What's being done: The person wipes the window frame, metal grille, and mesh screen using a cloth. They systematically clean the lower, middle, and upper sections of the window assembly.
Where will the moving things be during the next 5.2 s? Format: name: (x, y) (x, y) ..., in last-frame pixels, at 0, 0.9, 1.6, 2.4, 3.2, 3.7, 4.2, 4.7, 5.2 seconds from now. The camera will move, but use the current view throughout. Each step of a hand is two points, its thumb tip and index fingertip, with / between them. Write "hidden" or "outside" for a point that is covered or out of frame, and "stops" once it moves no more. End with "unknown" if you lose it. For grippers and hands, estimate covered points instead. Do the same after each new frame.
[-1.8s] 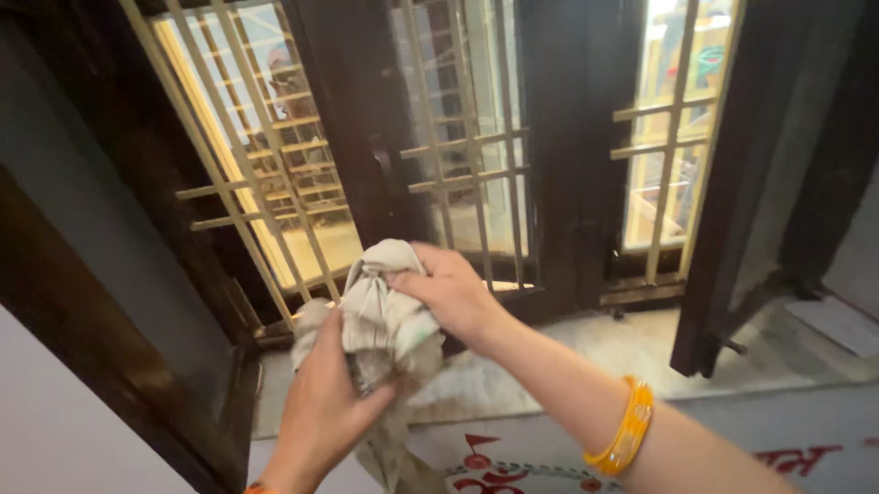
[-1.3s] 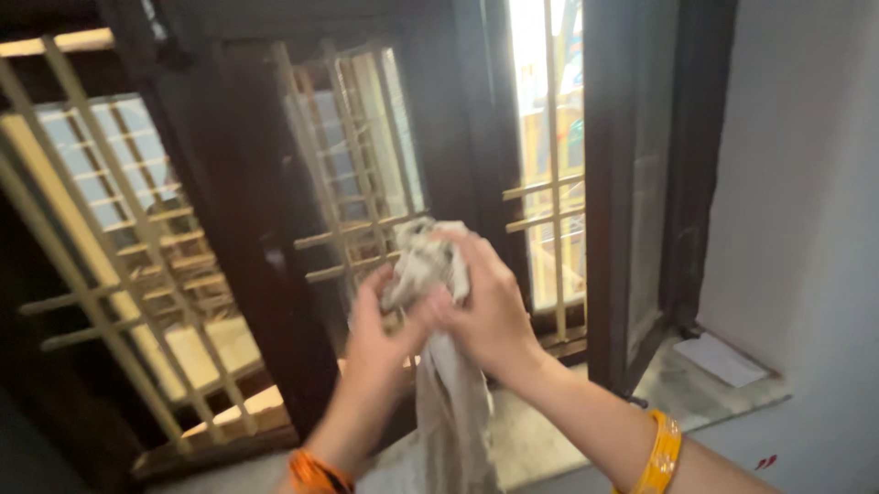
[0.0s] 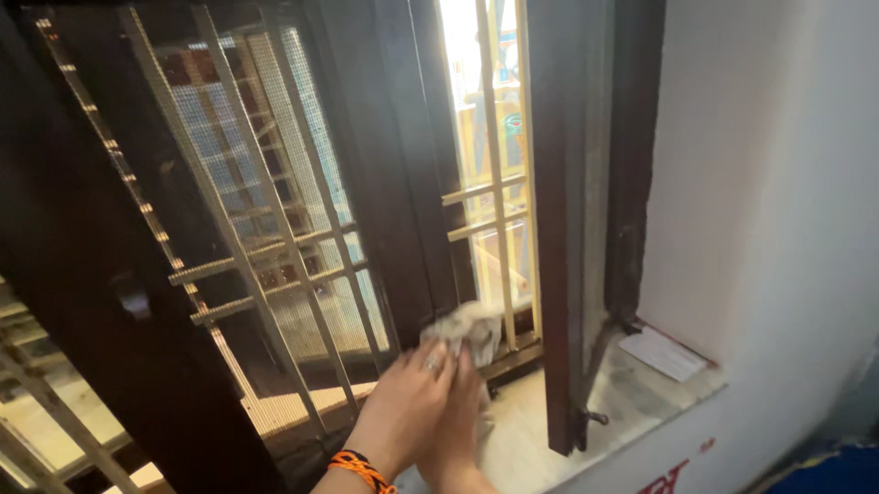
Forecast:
beige cleaning cloth: (464, 333) (433, 385) (230, 395) outside (287, 441) (317, 235) (332, 335) (382, 431) (495, 374)
wood-framed mesh screen shutter: (247, 233) (247, 233) (220, 237) (230, 218) (255, 228) (242, 210) (228, 236) (247, 242) (287, 264)
left hand: (436, 398)/(449, 355) (416, 433)/(430, 387) (15, 337)/(74, 353) outside/(135, 338) (143, 411)/(192, 432) (281, 346)/(260, 296) (153, 351)/(35, 365) (148, 359)/(151, 380) (318, 475)/(230, 422)
right hand: (419, 387)/(461, 346) (396, 444)/(430, 380) (241, 448)/(220, 399) outside outside/(268, 452) (324, 299)/(321, 238) (358, 361)/(340, 317) (407, 472)/(393, 408) (538, 402)/(531, 340)

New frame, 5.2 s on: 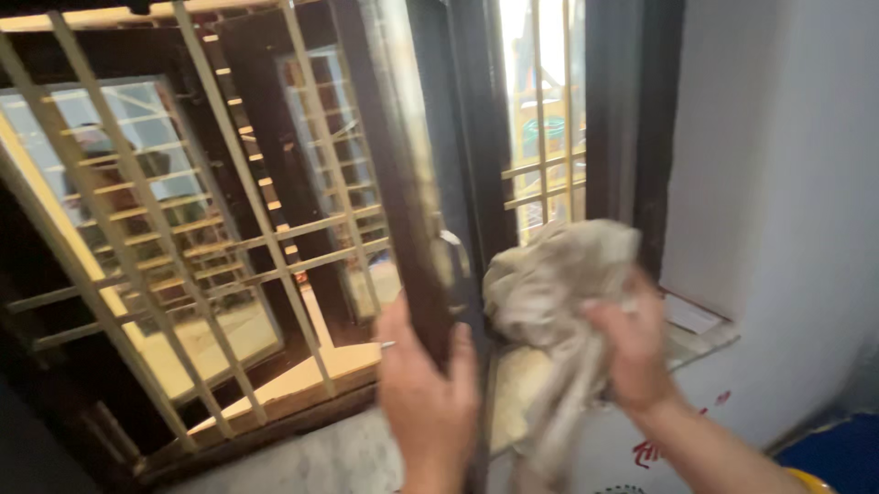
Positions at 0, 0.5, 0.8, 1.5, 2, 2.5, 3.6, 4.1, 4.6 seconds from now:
beige cleaning cloth: (560, 288) (785, 286) (536, 316) (513, 255) (489, 152) (493, 350) outside (506, 33) outside
wood-framed mesh screen shutter: (429, 206) (557, 178) (586, 167) stops
left hand: (457, 328)/(402, 296) (688, 329)/(632, 250) (516, 367)/(513, 325) (559, 299)/(531, 261) (504, 163)/(476, 128) (506, 331)/(480, 318) (429, 12)/outside (452, 45)/(411, 31) (530, 63)/outside
right hand: (591, 302)/(585, 267) (792, 337)/(842, 252) (561, 368)/(556, 301) (597, 265)/(588, 235) (569, 259)/(566, 231) (524, 322)/(528, 286) outside outside outside

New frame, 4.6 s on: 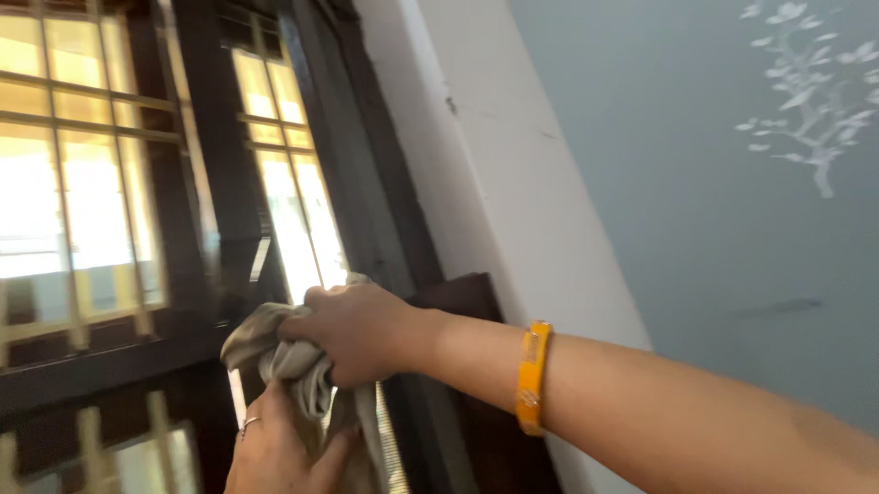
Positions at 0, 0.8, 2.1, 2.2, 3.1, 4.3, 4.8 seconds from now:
beige cleaning cloth: (291, 360) (458, 304) outside outside outside (318, 442) outside
left hand: (348, 436)/(275, 373) (472, 390)/(424, 304) outside outside outside outside/(257, 462) outside
right hand: (342, 374)/(288, 344) (480, 342)/(464, 291) outside outside outside (294, 487)/(271, 442) outside

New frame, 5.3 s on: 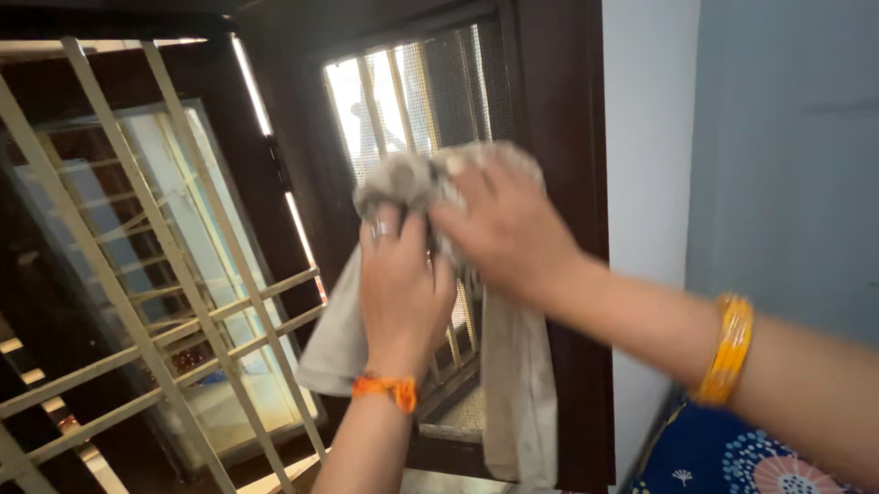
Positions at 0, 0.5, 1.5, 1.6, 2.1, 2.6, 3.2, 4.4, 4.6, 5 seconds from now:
beige cleaning cloth: (437, 206) (467, 404) (486, 368) (461, 234) (366, 76) (393, 340) (389, 218) (197, 343) (222, 379) (212, 275)
left hand: (436, 254)/(421, 218) (458, 392)/(447, 382) (464, 344)/(450, 336) (425, 239)/(411, 214) (333, 125)/(329, 113) (394, 396)/(383, 367) (433, 284)/(418, 259) (193, 399)/(184, 379) (217, 404)/(206, 380) (217, 339)/(209, 304)
right hand: (457, 223)/(447, 208) (497, 420)/(467, 390) (505, 376)/(481, 329) (495, 258)/(475, 221) (368, 138)/(333, 88) (422, 389)/(404, 366) (453, 249)/(433, 233) (250, 395)/(225, 364) (271, 434)/(246, 397) (254, 352)/(235, 275)

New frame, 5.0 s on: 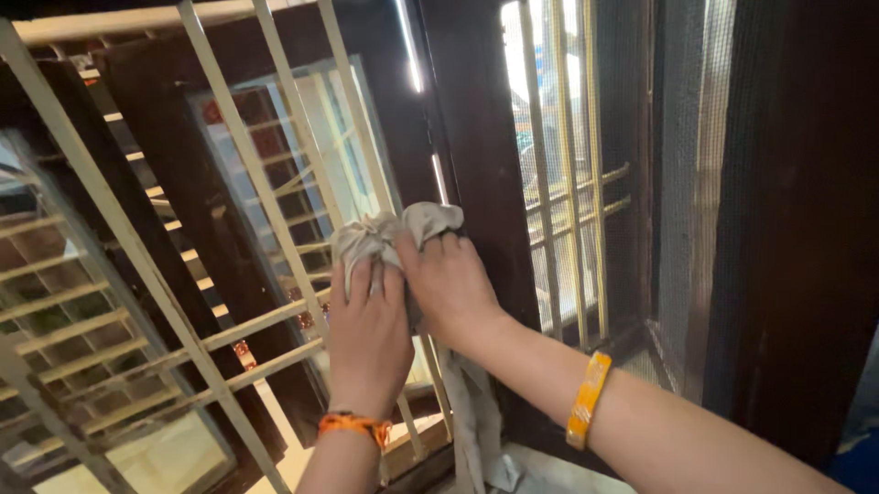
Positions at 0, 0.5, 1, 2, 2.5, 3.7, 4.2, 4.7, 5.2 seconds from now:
beige cleaning cloth: (391, 244) (437, 432) outside outside outside outside outside outside outside
left hand: (398, 312)/(391, 275) (452, 482)/(444, 432) outside/(454, 449) outside outside outside outside/(454, 470) outside outside
right hand: (425, 327)/(411, 245) (472, 469)/(456, 425) (493, 485)/(460, 438) outside outside/(453, 475) outside outside/(470, 466) outside outside

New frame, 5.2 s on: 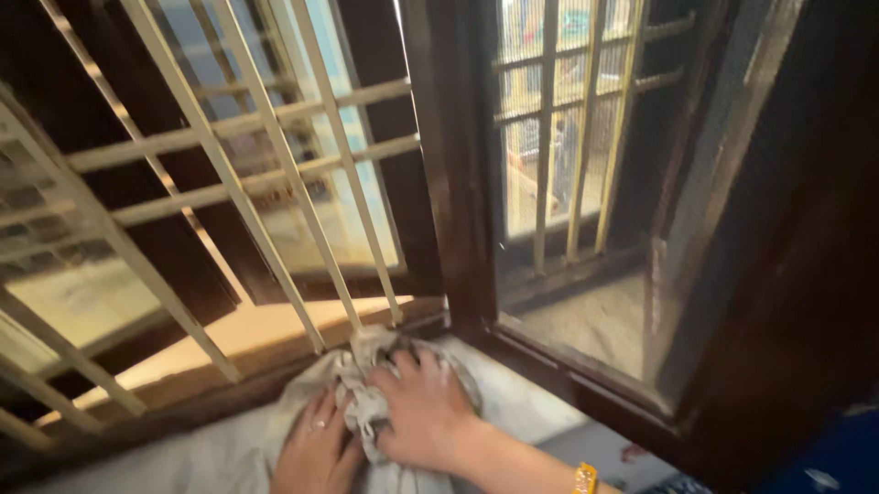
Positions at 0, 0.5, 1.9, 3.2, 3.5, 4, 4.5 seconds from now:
beige cleaning cloth: (368, 391) (335, 325) (375, 347) stops
wood-framed glass shutter: (288, 123) (288, 123) (266, 108) (193, 52) outside (109, 21) (95, 10)
left hand: (359, 444)/(349, 394) (342, 368)/(345, 334) (253, 270)/(221, 258) (259, 251)/(207, 279) (255, 219)/(193, 216) outside/(49, 36) outside
right hand: (388, 438)/(375, 379) (351, 388)/(356, 346) (281, 351)/(268, 327) (297, 342)/(270, 318) (245, 291)/(250, 253) (16, 56)/outside (10, 92)/(12, 50)

